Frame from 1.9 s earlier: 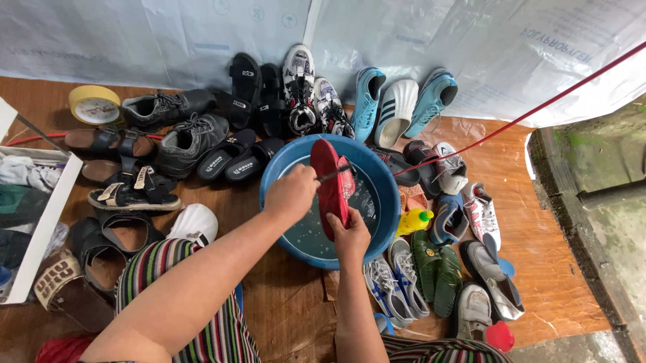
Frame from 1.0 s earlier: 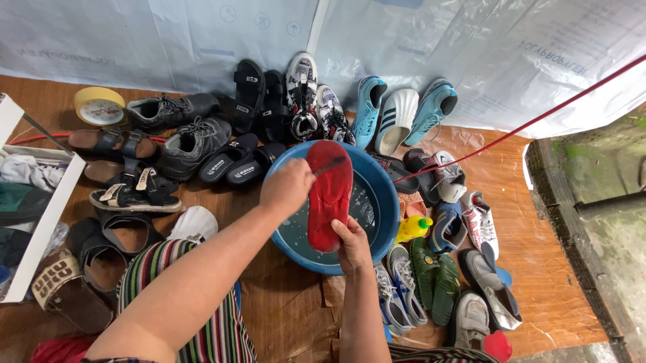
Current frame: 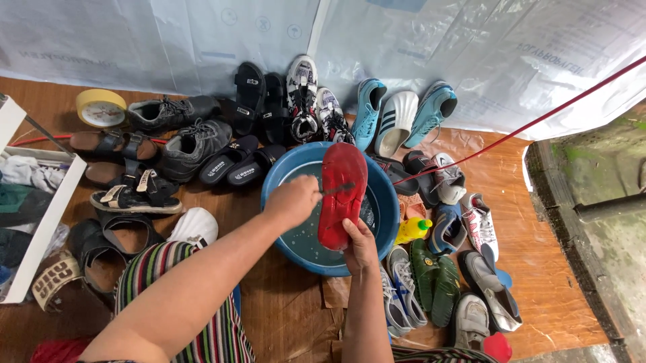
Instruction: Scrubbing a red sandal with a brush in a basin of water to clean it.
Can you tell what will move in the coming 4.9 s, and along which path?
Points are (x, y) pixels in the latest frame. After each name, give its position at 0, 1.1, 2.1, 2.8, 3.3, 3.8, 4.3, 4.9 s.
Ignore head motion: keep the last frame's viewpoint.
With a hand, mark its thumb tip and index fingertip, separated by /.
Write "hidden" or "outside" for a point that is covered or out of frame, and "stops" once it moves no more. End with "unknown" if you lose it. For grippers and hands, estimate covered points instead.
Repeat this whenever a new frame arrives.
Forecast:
red sandal: (341, 195) (348, 193) (324, 187) (325, 221) (340, 205) (344, 211) (351, 210) (341, 215)
black toothbrush: (328, 192) (333, 203) (287, 149) (308, 160) (328, 204) stops
left hand: (315, 189)/(309, 191) (319, 200)/(314, 204) (300, 162)/(293, 168) (311, 185)/(299, 170) (312, 200)/(313, 205) (314, 202)/(312, 211) (316, 203)/(312, 206) (320, 202)/(314, 211)
right hand: (343, 218)/(344, 214) (350, 216)/(350, 211) (333, 222)/(344, 205) (336, 219)/(337, 215) (348, 217)/(353, 215) (356, 216)/(362, 215) (370, 214)/(372, 215) (365, 214)/(368, 216)

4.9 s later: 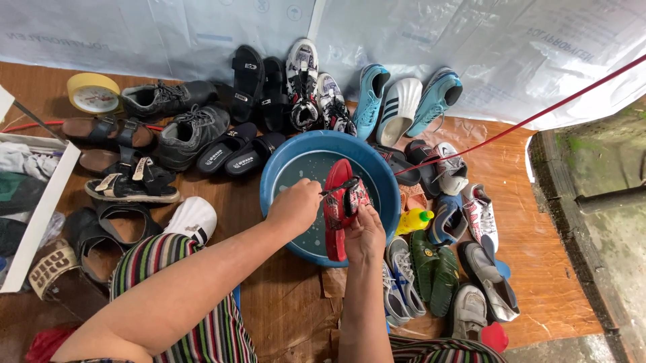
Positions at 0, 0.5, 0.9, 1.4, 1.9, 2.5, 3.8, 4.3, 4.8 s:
red sandal: (340, 206) (353, 203) (350, 201) (344, 198) (333, 202) (318, 216) (320, 227) (332, 217) (330, 215)
black toothbrush: (329, 192) (329, 191) (327, 193) (322, 190) (325, 185) (333, 193) (330, 150) (324, 194) (319, 191)
left hand: (318, 193)/(312, 202) (319, 195)/(313, 204) (316, 195)/(311, 204) (312, 192)/(307, 200) (326, 201)/(321, 188) (321, 200)/(324, 192) (322, 169)/(321, 150) (311, 187)/(302, 197) (310, 183)/(300, 194)
right hand: (364, 204)/(367, 207) (376, 205)/(379, 211) (369, 202)/(373, 204) (347, 210)/(365, 193) (343, 207)/(355, 192) (328, 208)/(337, 197) (329, 220)/(330, 213) (347, 212)/(352, 203) (346, 212)/(349, 203)

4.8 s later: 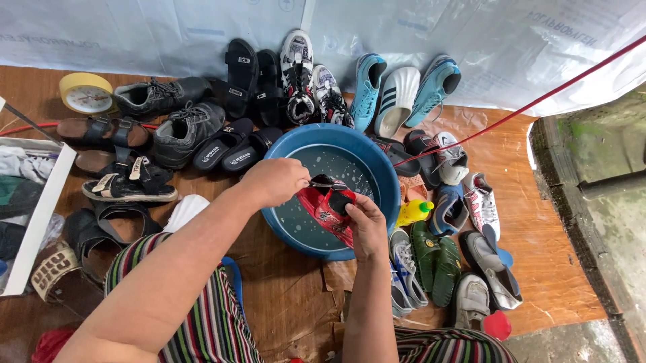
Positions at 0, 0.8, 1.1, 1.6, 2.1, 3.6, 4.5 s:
red sandal: (328, 209) (330, 211) (326, 213) (328, 212) (334, 210) (347, 208) (334, 209)
left hand: (308, 177)/(297, 188) (306, 180)/(296, 188) (314, 184)/(304, 189) (311, 180)/(301, 188) (307, 182)/(299, 191) (306, 186)/(294, 197) (318, 196)/(320, 188)
right hand: (344, 206)/(348, 196) (349, 208)/(352, 196) (345, 209)/(349, 198) (345, 208)/(349, 198) (348, 205)/(352, 194) (370, 197)/(375, 192) (353, 198)/(361, 191)

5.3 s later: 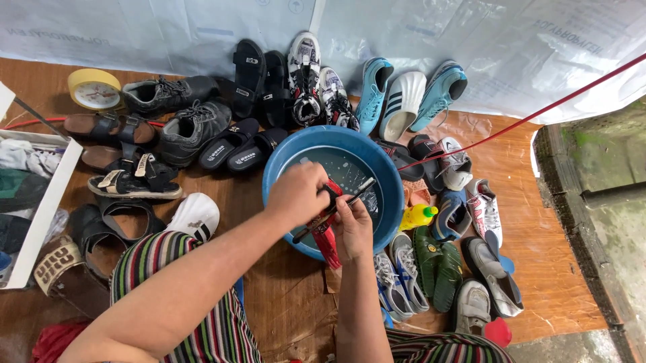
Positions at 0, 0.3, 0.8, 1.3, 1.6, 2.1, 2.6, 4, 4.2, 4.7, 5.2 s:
red sandal: (323, 220) (316, 221) (321, 220) (311, 201) (307, 198) (313, 197) (313, 199) (313, 194) (308, 190) (315, 172) (312, 169)
black toothbrush: (338, 209) (335, 213) (349, 212) (344, 196) (327, 194) (350, 205) (345, 204) (339, 200) (347, 207) (319, 198) (336, 189)
left hand: (322, 196)/(319, 187) (320, 208)/(312, 191) (323, 215)/(319, 206) (315, 195)/(316, 183) (315, 194)/(318, 181) (311, 189)/(317, 173) (310, 188)/(320, 173) (309, 183)/(318, 167) (304, 177)/(312, 162) (303, 162)/(298, 145) (300, 158)/(305, 144)
right hand: (340, 201)/(340, 201) (333, 202)/(333, 201) (355, 198)/(351, 200) (340, 209)/(343, 184) (328, 205)/(331, 192) (355, 215)/(353, 205) (352, 216)/(350, 206) (344, 210)/(344, 197) (354, 219)/(351, 205) (327, 214)/(325, 199) (336, 207)/(335, 195)

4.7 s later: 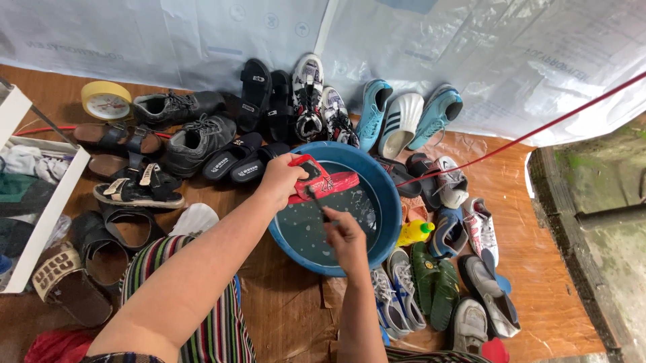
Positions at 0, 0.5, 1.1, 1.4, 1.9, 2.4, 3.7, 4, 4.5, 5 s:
red sandal: (318, 184) (316, 181) (318, 183) (318, 185) (313, 186) (312, 184) (312, 184) (310, 182) (314, 196) (311, 198)
black toothbrush: (321, 209) (338, 201) (325, 208) (330, 208) (338, 206) (318, 206) (324, 206) (338, 204) (335, 204) (338, 208)
left hand: (307, 173)/(303, 158) (304, 170)/(310, 157) (312, 170)/(311, 153) (311, 173)/(314, 157) (310, 176)/(317, 162) (309, 174)/(312, 159) (309, 171)/(309, 156) (308, 170)/(309, 155) (310, 182)/(318, 170) (312, 184)/(322, 173)
right hand: (329, 225)/(327, 210) (338, 218)/(337, 206) (329, 222)/(333, 209) (333, 219)/(336, 207) (337, 220)/(340, 207) (323, 223)/(324, 209) (329, 223)/(329, 210) (339, 220)/(340, 209) (337, 219)/(339, 205) (344, 221)/(345, 208)

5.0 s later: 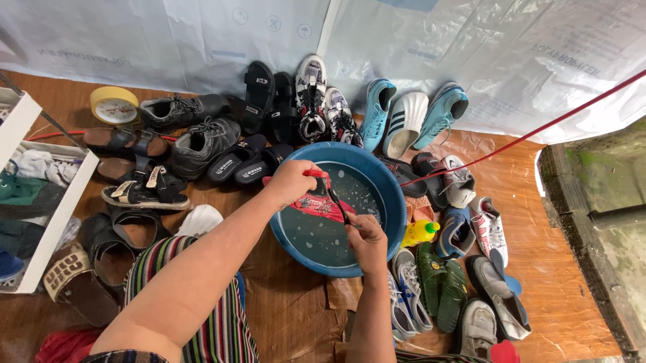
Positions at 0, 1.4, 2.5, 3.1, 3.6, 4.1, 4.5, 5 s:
red sandal: (315, 202) (317, 212) (312, 218) stops
left hand: (316, 187)/(326, 176) (321, 199)/(330, 187) (319, 200)/(334, 174) (320, 204)/(337, 177) (321, 205)/(338, 176) (320, 208)/(340, 178) (319, 209)/(340, 178) (322, 206)/(341, 170)
right hand: (349, 225)/(349, 211) (349, 221)/(351, 206) (362, 228)/(360, 213) (358, 227)/(358, 213) stops

